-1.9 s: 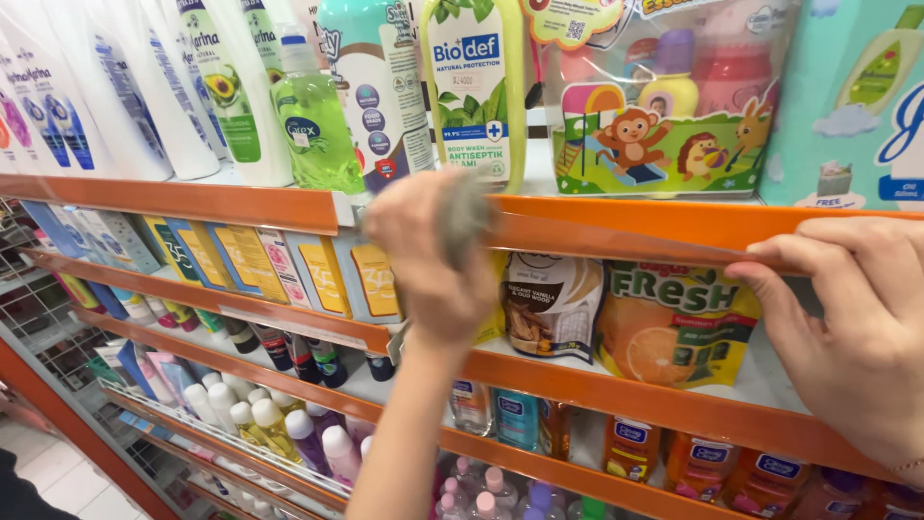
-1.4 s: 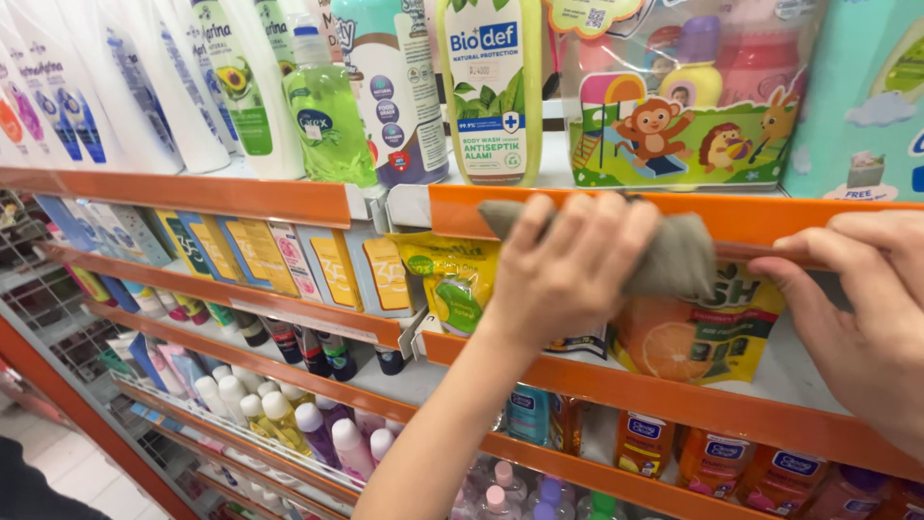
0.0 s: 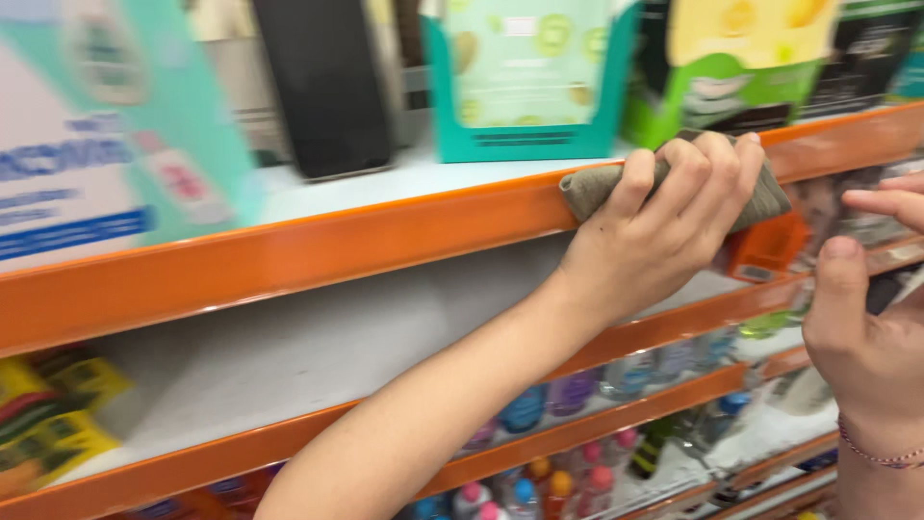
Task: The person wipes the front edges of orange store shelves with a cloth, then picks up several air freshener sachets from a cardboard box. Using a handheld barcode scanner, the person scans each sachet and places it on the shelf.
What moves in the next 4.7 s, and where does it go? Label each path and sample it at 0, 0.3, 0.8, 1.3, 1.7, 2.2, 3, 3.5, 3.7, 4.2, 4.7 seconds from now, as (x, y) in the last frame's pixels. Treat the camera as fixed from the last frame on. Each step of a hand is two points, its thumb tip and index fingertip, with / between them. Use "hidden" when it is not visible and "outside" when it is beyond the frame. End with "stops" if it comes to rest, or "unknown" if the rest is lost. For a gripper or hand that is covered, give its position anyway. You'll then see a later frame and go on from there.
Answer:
olive green cloth: (676, 185) (823, 136) (781, 115) (425, 245) (497, 363) (703, 311) (546, 349) (275, 438) (189, 465) outside outside
left hand: (701, 190)/(726, 134) (868, 143)/(904, 75) (805, 172)/(871, 107) (447, 294)/(484, 203) (513, 381)/(543, 328) (723, 340)/(759, 289) (564, 368)/(599, 322) (300, 444)/(334, 400) (216, 477)/(251, 426) outside outside
right hand: (841, 244)/(854, 223) outside outside (788, 260)/(795, 242) (772, 290)/(777, 276) (842, 296)/(847, 284) (628, 353)/(626, 339) (408, 420)/(399, 417) (333, 456)/(322, 454) outside outside

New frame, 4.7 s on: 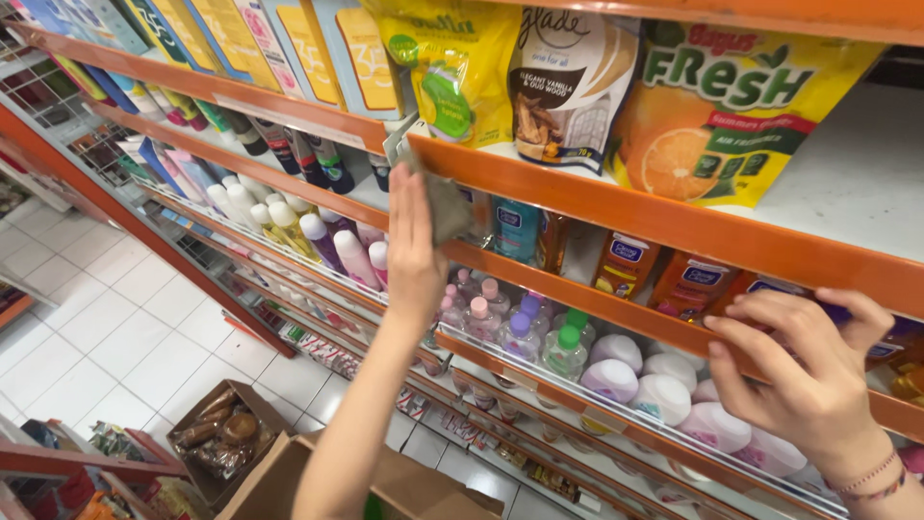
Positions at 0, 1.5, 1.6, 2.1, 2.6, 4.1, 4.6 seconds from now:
olive green cloth: (433, 195) (740, 389) (780, 407) outside outside (837, 420) (562, 309)
left hand: (422, 244)/(416, 178) (742, 411)/(799, 394) (785, 428)/(848, 411) outside outside (822, 441)/(912, 433) (548, 327)/(602, 309)
right hand: (721, 340)/(720, 330) outside outside outside outside outside (764, 442)/(770, 431)

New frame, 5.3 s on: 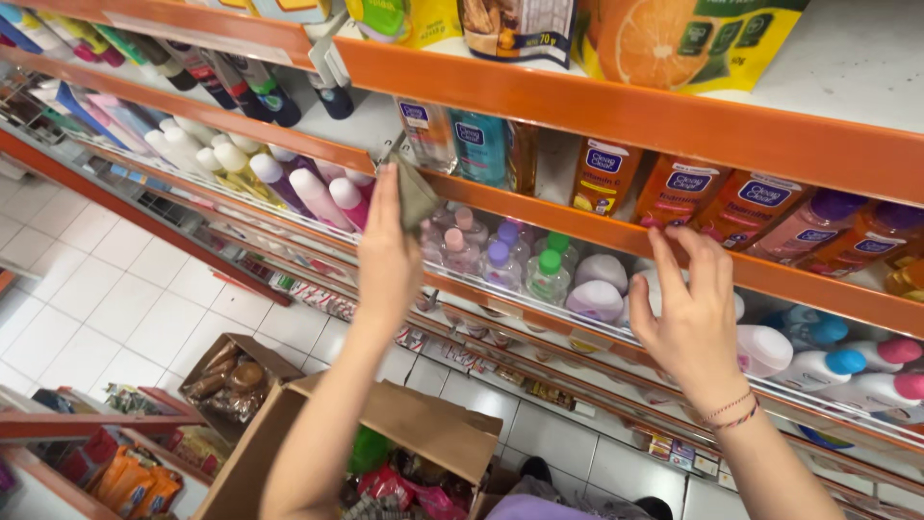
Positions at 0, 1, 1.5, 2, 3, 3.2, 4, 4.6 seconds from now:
olive green cloth: (410, 195) (599, 261) (522, 229) (814, 301) outside outside (923, 502) (393, 457)
left hand: (408, 229)/(390, 164) (586, 281)/(610, 250) (514, 249)/(536, 209) (821, 323)/(861, 274) outside outside outside/(906, 441) (359, 504)/(339, 492)
right hand: (641, 281)/(654, 231) (632, 319)/(647, 277) (637, 316)/(646, 267) (919, 393)/outside outside outside (905, 501)/(907, 455) (399, 469)/(386, 441)

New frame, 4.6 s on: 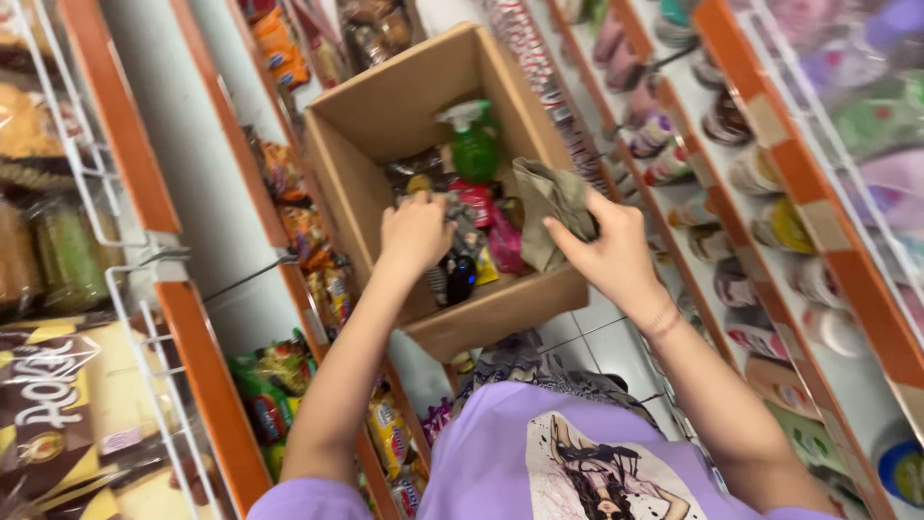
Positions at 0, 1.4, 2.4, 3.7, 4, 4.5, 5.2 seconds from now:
black and white checkered cloth: (450, 234) (411, 139) (901, 469) hidden hidden hidden hidden
left hand: (452, 226)/(440, 203) (426, 150)/(421, 137) (753, 400)/(786, 323) unknown
right hand: (550, 221)/(558, 187) (514, 197)/(517, 176) (844, 385)/(778, 333) unknown

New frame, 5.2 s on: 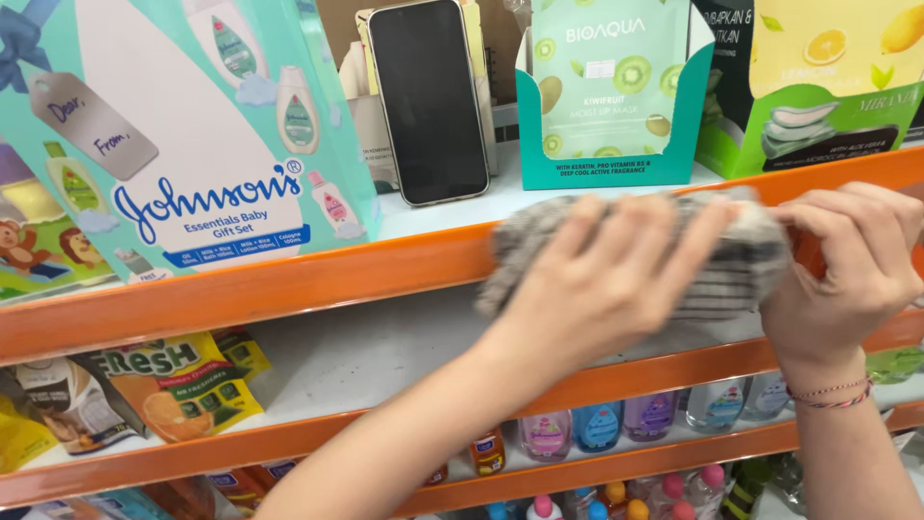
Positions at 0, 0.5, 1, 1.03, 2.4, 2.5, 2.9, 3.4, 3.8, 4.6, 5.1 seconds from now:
black and white checkered cloth: (642, 260) (440, 281) (835, 237) (853, 231) (818, 201) (757, 214) (445, 284) (279, 304) (402, 304) (111, 337) outside
left hand: (668, 247)/(716, 190) (461, 278)/(486, 216) (859, 235)/(919, 168) (882, 228)/outside (848, 219)/outside (788, 229)/(861, 175) (463, 301)/(505, 242) (281, 317)/(307, 256) (407, 280)/(441, 233) (130, 326)/(135, 264) outside
right hand: (759, 222)/(786, 223) (740, 212)/(782, 213) outside outside outside outside (645, 271)/(639, 252) (524, 249)/(526, 220) (545, 270)/(555, 248) (295, 359)/(259, 302) (233, 390)/(191, 309)

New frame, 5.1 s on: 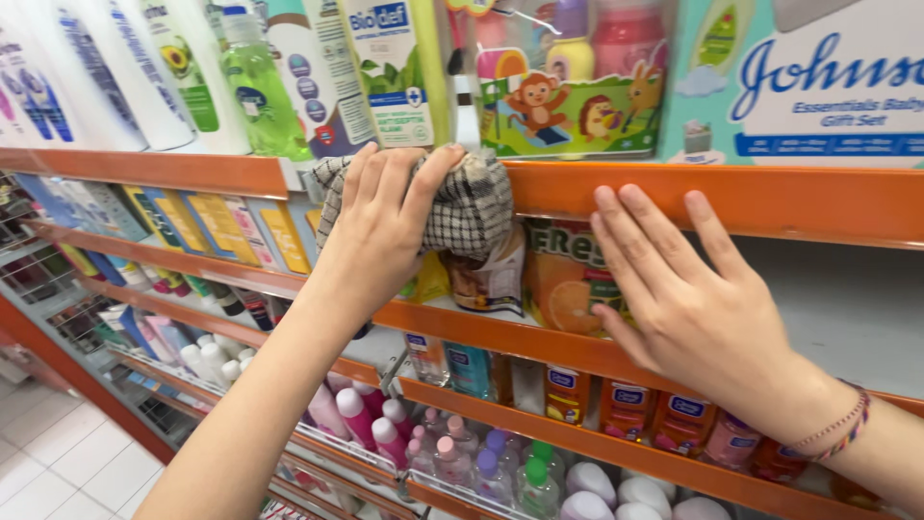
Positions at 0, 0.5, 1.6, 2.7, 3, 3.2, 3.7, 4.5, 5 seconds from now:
black and white checkered cloth: (422, 202) (322, 180) (635, 398) (473, 358) (592, 395) (496, 372) (614, 399) outside outside
left hand: (410, 215)/(455, 146) (333, 220)/(314, 122) (657, 400)/(694, 366) (475, 359)/(491, 324) (605, 390)/(627, 359) (508, 368)/(528, 339) (636, 398)/(651, 366) outside outside
right hand: (603, 301)/(602, 213) (608, 295)/(607, 210) (745, 427)/(727, 387) (711, 404)/(711, 395) (709, 401)/(712, 392) (705, 404)/(711, 395) (752, 429)/(746, 399) outside unknown

